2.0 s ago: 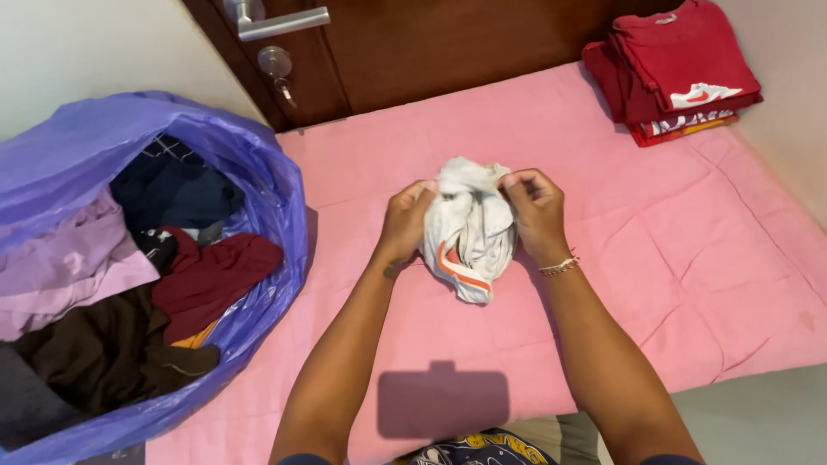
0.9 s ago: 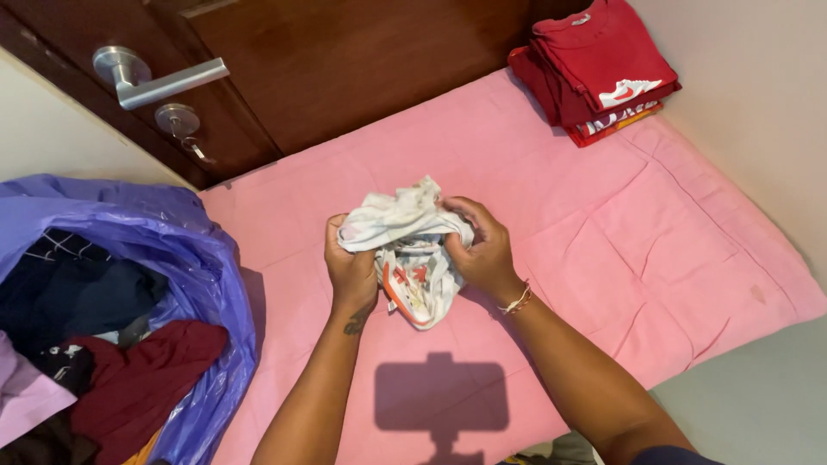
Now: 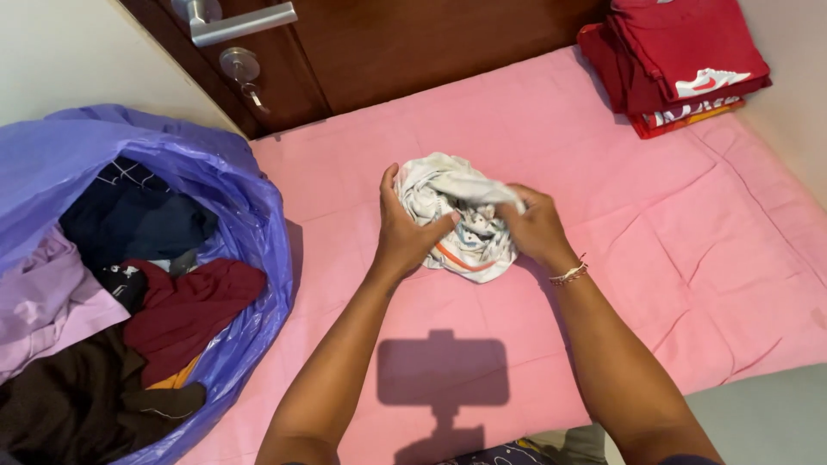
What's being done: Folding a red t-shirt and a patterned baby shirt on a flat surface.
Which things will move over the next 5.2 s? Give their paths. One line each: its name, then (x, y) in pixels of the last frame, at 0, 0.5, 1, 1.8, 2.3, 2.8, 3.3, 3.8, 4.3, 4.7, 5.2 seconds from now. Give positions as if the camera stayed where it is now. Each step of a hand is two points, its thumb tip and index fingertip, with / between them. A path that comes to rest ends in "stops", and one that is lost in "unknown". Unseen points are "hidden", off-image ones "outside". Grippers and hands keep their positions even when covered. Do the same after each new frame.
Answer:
white dinosaur-print baby shirt: (459, 217) (432, 219) (439, 208) (438, 202) (463, 217) (452, 232) (466, 236) (420, 207) (448, 218) (476, 211) (440, 211)
left hand: (457, 221)/(396, 166) (406, 205)/(386, 186) (448, 223)/(438, 194) (397, 188)/(413, 173) (447, 223)/(460, 210) (399, 186)/(414, 182) (453, 246)/(424, 207) (368, 169)/(398, 160) (430, 201)/(439, 174) (406, 187)/(404, 174) (445, 252)/(410, 190)
right hand: (493, 208)/(487, 195) (447, 273)/(435, 261) (462, 245)/(438, 219) (510, 192)/(517, 183) (492, 214)/(531, 159) (518, 198)/(503, 164) (492, 229)/(488, 215) (474, 272)/(495, 271) (472, 223)/(471, 222) (599, 161)/(577, 153) (514, 210)/(493, 177)

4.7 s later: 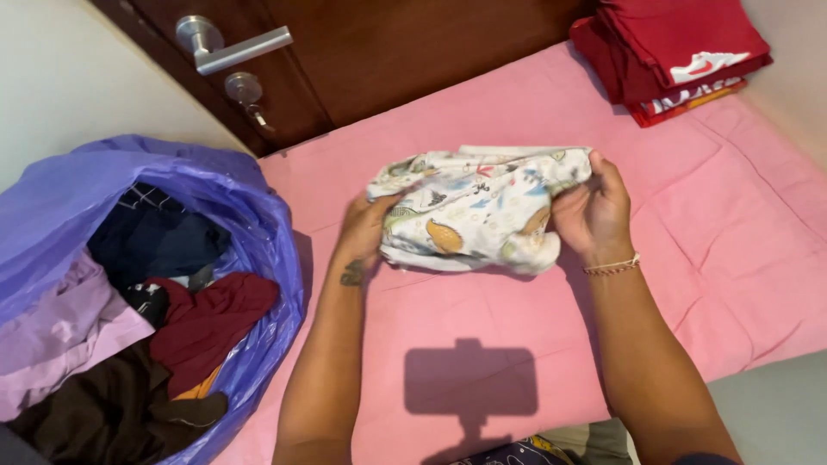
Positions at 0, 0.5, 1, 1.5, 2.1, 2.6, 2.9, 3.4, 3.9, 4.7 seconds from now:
white dinosaur-print baby shirt: (476, 211) (439, 213) (430, 219) (426, 212) (425, 226) (413, 214) (418, 221) (447, 243) (459, 244) (463, 241)
left hand: (406, 192)/(404, 180) (445, 253)/(408, 195) (411, 210)/(428, 225) (367, 187)/(351, 193) (367, 191)/(368, 181) (464, 283)/(470, 277) (437, 287)/(456, 291) (409, 210)/(401, 185) (480, 225)/(458, 172) (448, 216)/(449, 206)
right hand: (594, 152)/(572, 146) (510, 207)/(489, 176) (476, 258)/(474, 217) (543, 177)/(545, 166) (555, 328)/(551, 315) (482, 282)/(476, 237) (479, 294)/(476, 279) (566, 181)/(555, 178) (516, 209)/(513, 179) (542, 184)/(542, 174)

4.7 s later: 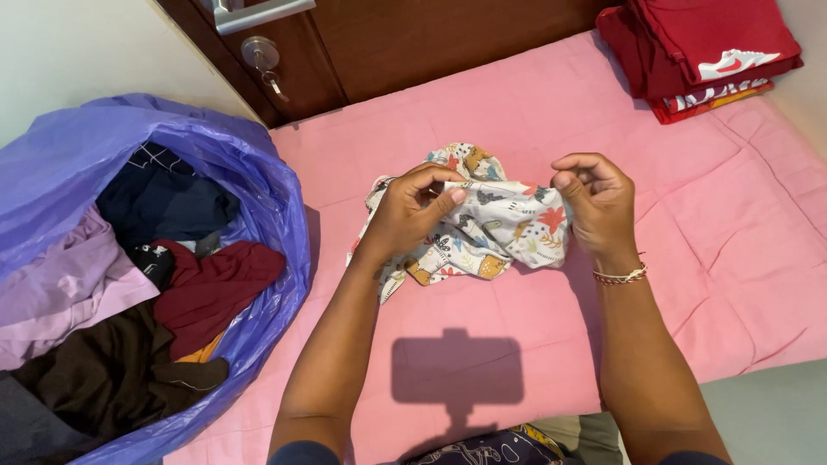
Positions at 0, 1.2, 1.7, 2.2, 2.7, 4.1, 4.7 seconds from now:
white dinosaur-print baby shirt: (476, 222) (472, 223) (472, 222) (480, 221) (483, 212) (622, 204) (479, 231)
left hand: (464, 195)/(465, 185) (480, 206)/(480, 200) (441, 217)/(448, 167) (437, 193)/(428, 185) (426, 177)/(422, 177) (442, 182)/(443, 185) (340, 225)/(343, 230)
right hand: (561, 169)/(561, 160) (548, 175)/(547, 172) (562, 180)/(561, 182) (603, 174)/(619, 162) (622, 158)/(618, 163) unknown

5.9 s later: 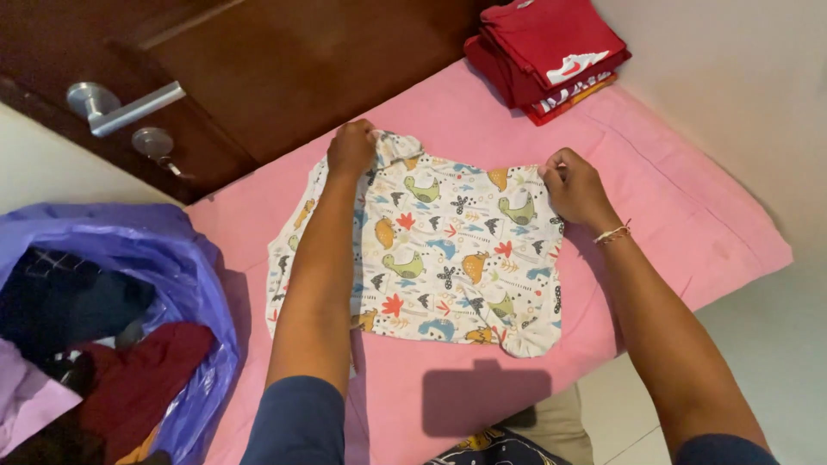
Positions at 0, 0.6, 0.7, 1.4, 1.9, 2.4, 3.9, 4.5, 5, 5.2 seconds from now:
left hand: (375, 136)/(376, 133) (352, 126)/(350, 120) (354, 133)/(338, 116) (538, 342)/(529, 333) (539, 363)/(546, 341) (529, 373)/(534, 343) (517, 350)/(530, 338) (391, 353)/(413, 336) (296, 367)/(298, 365) (300, 388)/(299, 381)
right hand: (542, 172)/(545, 172) (550, 152)/(556, 142) (549, 152)/(556, 143) (554, 148)/(558, 152) (552, 149)/(563, 149) (546, 155)/(552, 150) (547, 367)/(543, 349) (561, 380)/(561, 354) (362, 383)/(352, 366) (344, 371)/(337, 363)

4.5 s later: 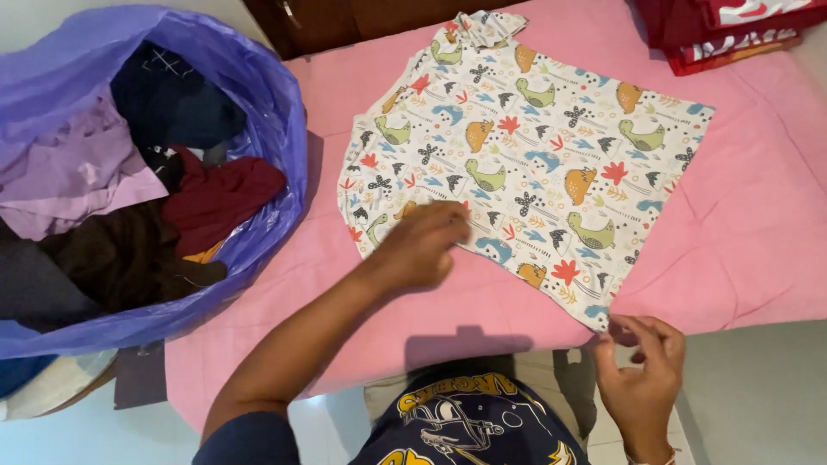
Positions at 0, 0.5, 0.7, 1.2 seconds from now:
white dinosaur-print baby shirt: (517, 161) (507, 166) (501, 162) (494, 161)
left hand: (443, 252)/(470, 244) (347, 238)/(349, 237) (346, 257)/(347, 250) (318, 259)/(314, 258)
right hand: (605, 340)/(617, 315) (407, 269)/(403, 249) (390, 257)/(386, 246) (392, 263)/(383, 257)

